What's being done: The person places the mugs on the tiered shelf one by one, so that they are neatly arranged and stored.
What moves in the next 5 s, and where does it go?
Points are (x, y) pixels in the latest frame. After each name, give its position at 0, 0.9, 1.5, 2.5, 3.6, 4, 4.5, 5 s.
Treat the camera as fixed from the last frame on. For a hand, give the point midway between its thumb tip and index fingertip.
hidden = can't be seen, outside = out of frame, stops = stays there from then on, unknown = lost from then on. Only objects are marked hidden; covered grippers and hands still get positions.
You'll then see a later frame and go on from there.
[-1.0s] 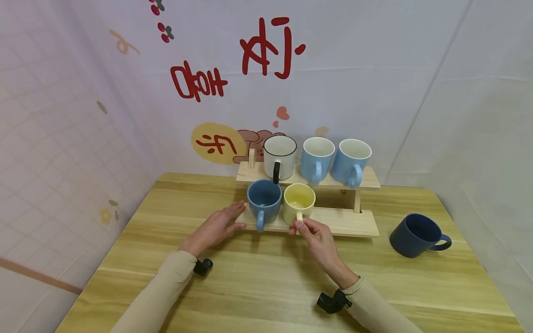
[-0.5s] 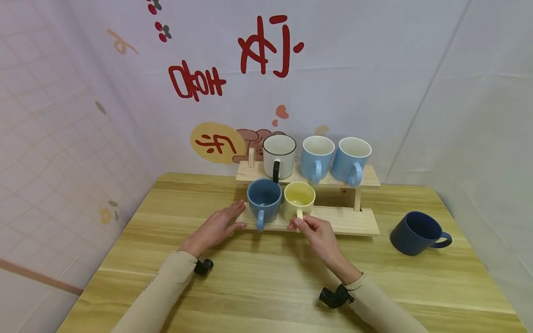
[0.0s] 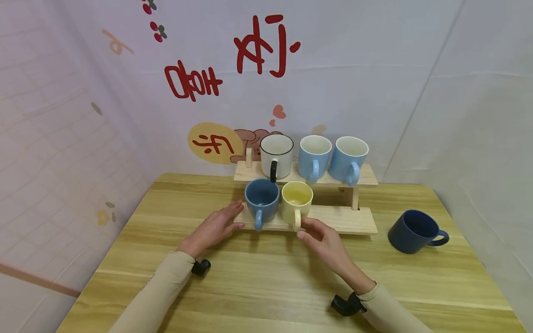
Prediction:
dark navy blue mug: (412, 231) (412, 231) (412, 231) (414, 232) (411, 231) (404, 221) (385, 213) (361, 209)
right hand: (298, 229) (370, 232) (428, 231) (445, 235) (433, 253) (425, 247) (401, 242) (373, 235)

